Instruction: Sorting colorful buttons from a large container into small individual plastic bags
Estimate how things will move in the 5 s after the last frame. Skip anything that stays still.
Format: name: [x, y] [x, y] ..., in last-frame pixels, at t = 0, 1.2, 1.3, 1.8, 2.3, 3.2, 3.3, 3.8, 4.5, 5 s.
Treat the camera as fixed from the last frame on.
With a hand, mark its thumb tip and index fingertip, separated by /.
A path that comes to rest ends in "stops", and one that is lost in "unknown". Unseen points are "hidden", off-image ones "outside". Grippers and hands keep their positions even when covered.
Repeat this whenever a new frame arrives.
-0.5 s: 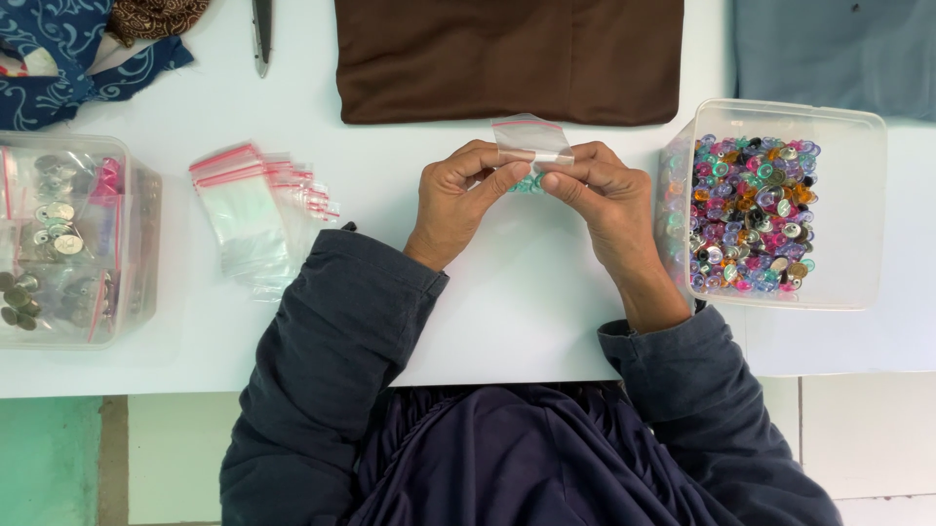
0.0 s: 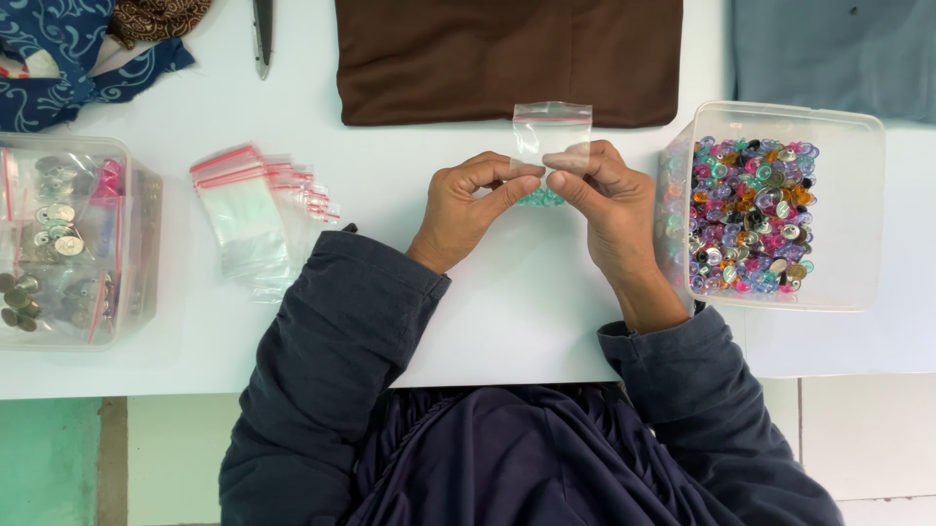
small zip bag with teal buttons: [550, 153] [545, 166] [550, 162] [550, 175] [537, 172] [547, 172] [545, 170] [535, 179] [544, 180] [544, 176]
left hand: [537, 181]/[538, 171] [541, 185]/[540, 182] [535, 178]/[535, 175] [538, 183]/[537, 181] [532, 169]/[532, 178] [521, 167]/[524, 164] [518, 166]/[521, 154] [540, 176]/[536, 174] [537, 177]/[535, 181] [531, 175]/[531, 159]
right hand: [546, 175]/[548, 159] [541, 177]/[546, 167] [549, 177]/[553, 167] [543, 178]/[545, 167] [549, 170]/[552, 169] [571, 157]/[570, 157] [570, 156]/[569, 158] [555, 166]/[555, 170] [581, 152]/[579, 158] [578, 155]/[579, 157]

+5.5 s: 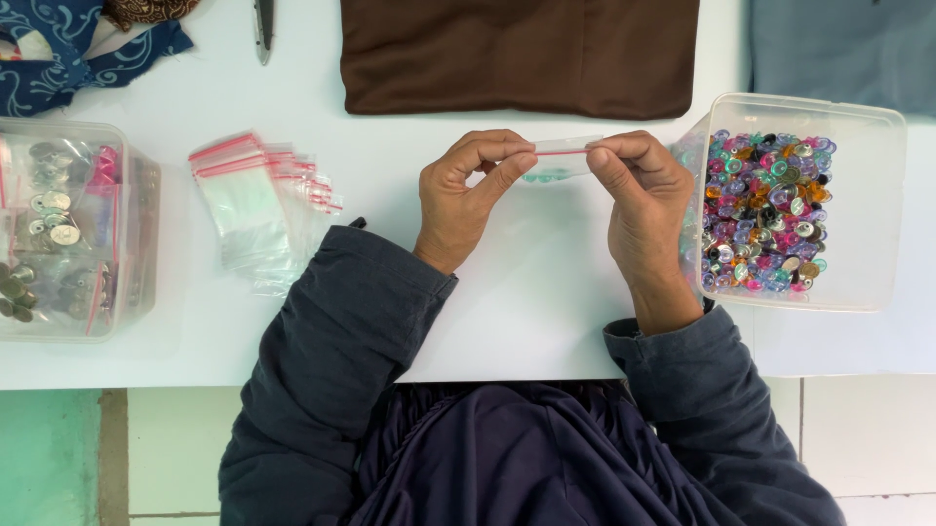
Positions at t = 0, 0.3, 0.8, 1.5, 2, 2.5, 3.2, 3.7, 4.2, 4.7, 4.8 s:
small zip bag with teal buttons: [556, 161] [556, 166] [559, 163] [559, 167] [553, 170] [553, 170] [558, 180] [557, 183] [556, 181] [534, 175] [526, 176]
left hand: [529, 156]/[532, 149] [532, 159]/[535, 149] [525, 151]/[526, 148] [532, 158]/[531, 158] [525, 160]/[529, 162] [529, 159]/[529, 163] [546, 177]/[544, 177] [549, 177]/[547, 175] [549, 178]/[549, 178] [507, 144]/[513, 144] [500, 138]/[505, 141]
right hand: [591, 145]/[592, 147] [592, 146]/[593, 147] [597, 144]/[599, 145] [601, 145]/[602, 147] [587, 151]/[587, 155] [586, 154]/[585, 157] [560, 171]/[563, 161] [560, 174]/[560, 172] [565, 171]/[559, 169] [517, 208]/[525, 197] [510, 216]/[515, 206]

